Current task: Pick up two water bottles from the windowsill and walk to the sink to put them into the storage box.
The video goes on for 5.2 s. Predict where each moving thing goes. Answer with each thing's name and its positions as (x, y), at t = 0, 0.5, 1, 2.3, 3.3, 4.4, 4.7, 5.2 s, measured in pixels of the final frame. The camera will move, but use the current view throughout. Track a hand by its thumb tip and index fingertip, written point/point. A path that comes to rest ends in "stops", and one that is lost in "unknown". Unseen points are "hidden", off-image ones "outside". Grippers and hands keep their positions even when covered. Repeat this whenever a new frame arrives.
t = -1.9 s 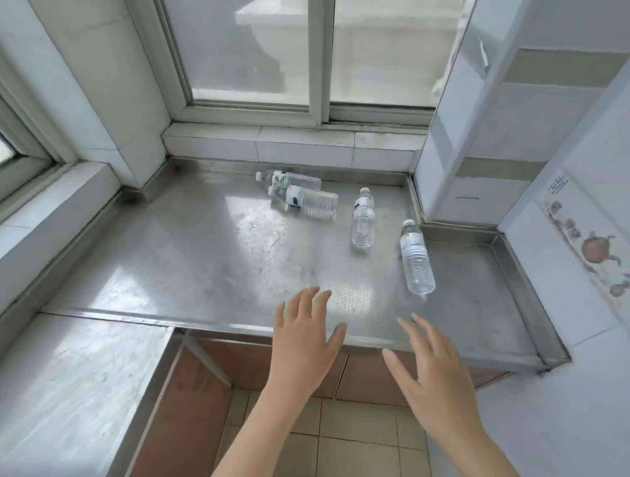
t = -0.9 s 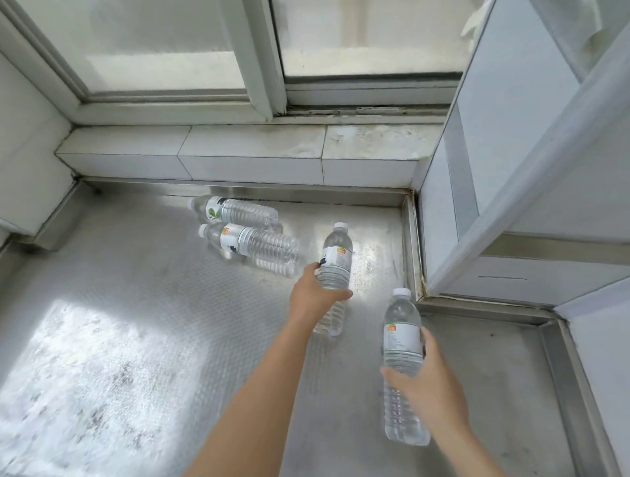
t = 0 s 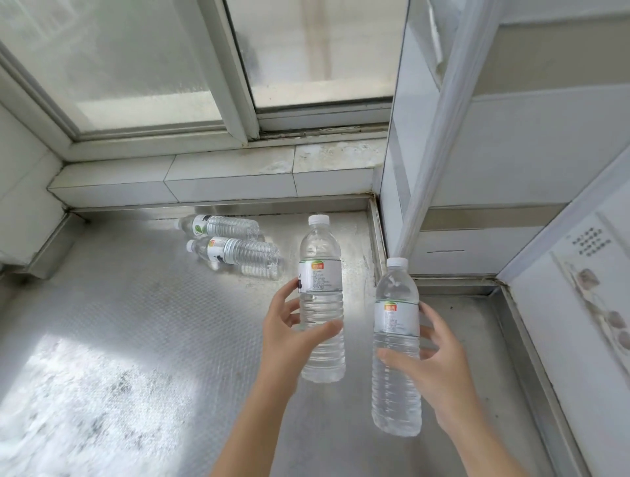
clear water bottle with white cap: (321, 301) (293, 367) outside hidden hidden hidden hidden hidden
clear water bottle with white cap: (397, 348) (419, 397) outside hidden hidden hidden hidden hidden
left hand: (343, 327)/(305, 279) (316, 440)/(279, 327) outside unknown
right hand: (380, 355)/(415, 300) (379, 432)/(467, 338) outside unknown

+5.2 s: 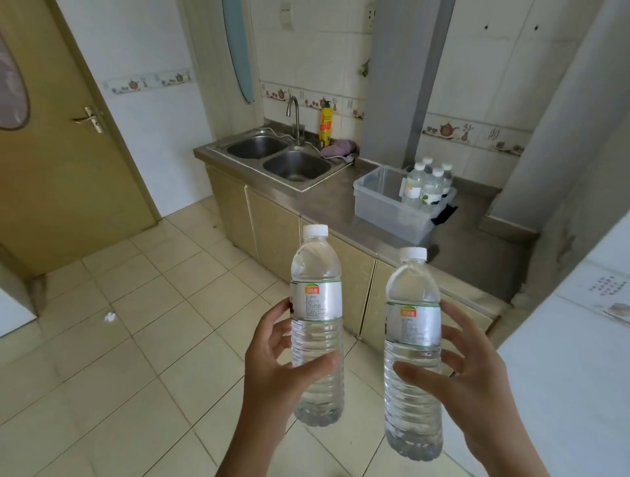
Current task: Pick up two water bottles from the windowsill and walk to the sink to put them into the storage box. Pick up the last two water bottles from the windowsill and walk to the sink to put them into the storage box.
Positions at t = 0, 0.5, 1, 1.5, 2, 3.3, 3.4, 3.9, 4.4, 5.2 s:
clear water bottle with white cap: (317, 327) (345, 231) (353, 173) (378, 152) (390, 167) (392, 173) (392, 174) (389, 172) (389, 172) hidden
clear water bottle with white cap: (412, 355) (404, 244) (384, 179) (399, 151) (408, 163) (405, 174) (404, 169) (404, 170) (404, 170) hidden
left hand: (338, 372)/(300, 302) (362, 239)/(336, 202) (357, 171)/(347, 148) (383, 142)/(376, 129) (394, 162)/(393, 146) (402, 160)/(404, 146) (397, 161)/(401, 146) (390, 144)/(397, 138) (412, 162)/(427, 160) (484, 390)/(534, 404)
right hand: (394, 375)/(431, 300) (391, 246)/(412, 207) (370, 178)/(394, 147) (388, 149)/(408, 124) (396, 153)/(415, 141) (406, 161)/(410, 152) (408, 153)/(412, 147) (399, 141)/(410, 142) (409, 162)/(432, 167) (466, 392)/(523, 455)

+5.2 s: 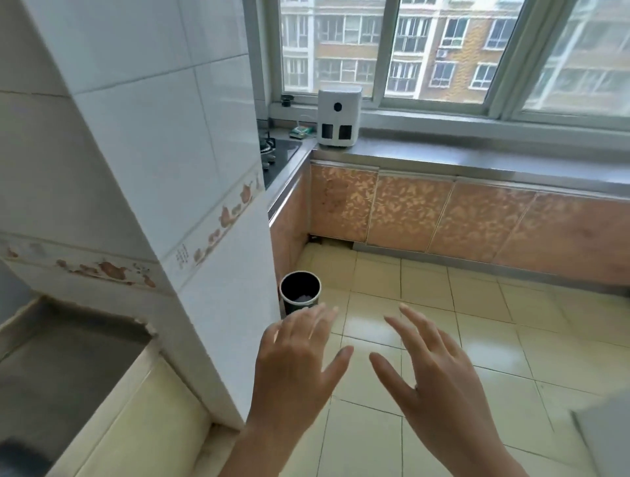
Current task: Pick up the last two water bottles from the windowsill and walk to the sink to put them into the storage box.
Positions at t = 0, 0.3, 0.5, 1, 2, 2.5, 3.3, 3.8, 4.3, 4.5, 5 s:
left hand: (347, 347)/(334, 315) (409, 290)/(398, 267) (430, 244)/(423, 227) (494, 202)/(490, 192) outside outside outside outside outside outside outside
right hand: (375, 357)/(386, 322) (441, 297)/(449, 276) (461, 257)/(472, 245) (519, 207)/(533, 203) outside outside outside outside outside outside outside

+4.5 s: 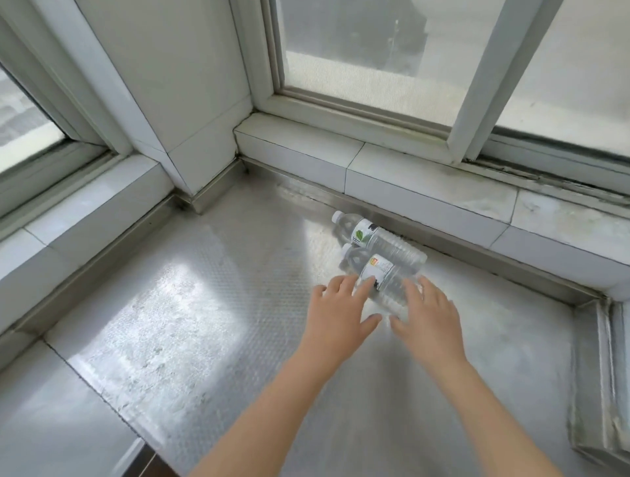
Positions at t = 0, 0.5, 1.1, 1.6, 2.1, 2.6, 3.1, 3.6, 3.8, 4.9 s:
clear water bottle with leaf label: (382, 275) (378, 296) (315, 279) (299, 284) (273, 305) (231, 391) outside hidden hidden hidden
clear water bottle with leaf label: (379, 242) (379, 242) (378, 241) (377, 260) (369, 288) outside hidden hidden hidden hidden
left hand: (379, 318)/(368, 289) (390, 280)/(357, 253) (327, 283)/(321, 240) (306, 290)/(298, 247) (295, 323)/(263, 255) (234, 471)/(182, 327) unknown
right hand: (392, 316)/(406, 278) (393, 285)/(393, 263) (376, 250)/(372, 218) (375, 266)/(361, 234) (366, 312)/(369, 255) outside/(376, 431) unknown

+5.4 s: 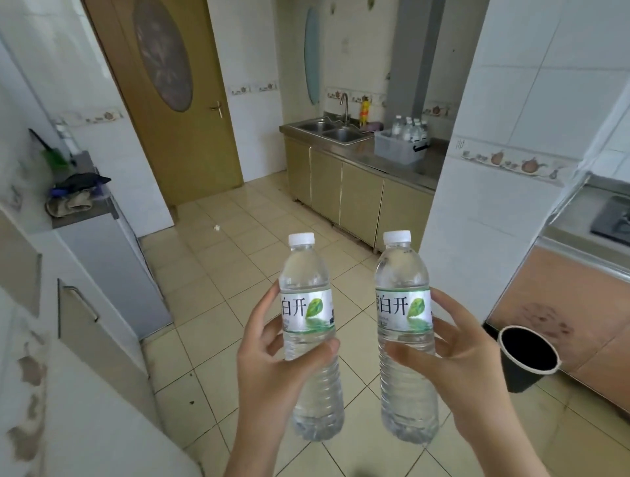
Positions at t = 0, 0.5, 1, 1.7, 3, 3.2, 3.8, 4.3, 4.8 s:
clear water bottle with leaf label: (310, 337) (354, 206) (351, 158) (354, 129) (391, 110) (392, 114) (390, 130) stops
clear water bottle with leaf label: (407, 337) (402, 211) (387, 165) (378, 133) (399, 114) (400, 120) (397, 131) stops
left hand: (340, 354)/(289, 287) (369, 213)/(339, 178) (362, 163)/(342, 140) (361, 133)/(350, 118) (393, 115)/(392, 105) (395, 118)/(394, 110) (392, 135)/(392, 125) (391, 135)/(391, 131) (390, 135)/(389, 131)
right hand: (387, 356)/(419, 295) (393, 219)/(408, 189) (380, 171)/(394, 151) (373, 135)/(384, 124) (392, 118)/(405, 109) (392, 123)/(405, 117) (393, 134)/(401, 126) (394, 130)/(402, 119) (391, 134)/(399, 120)

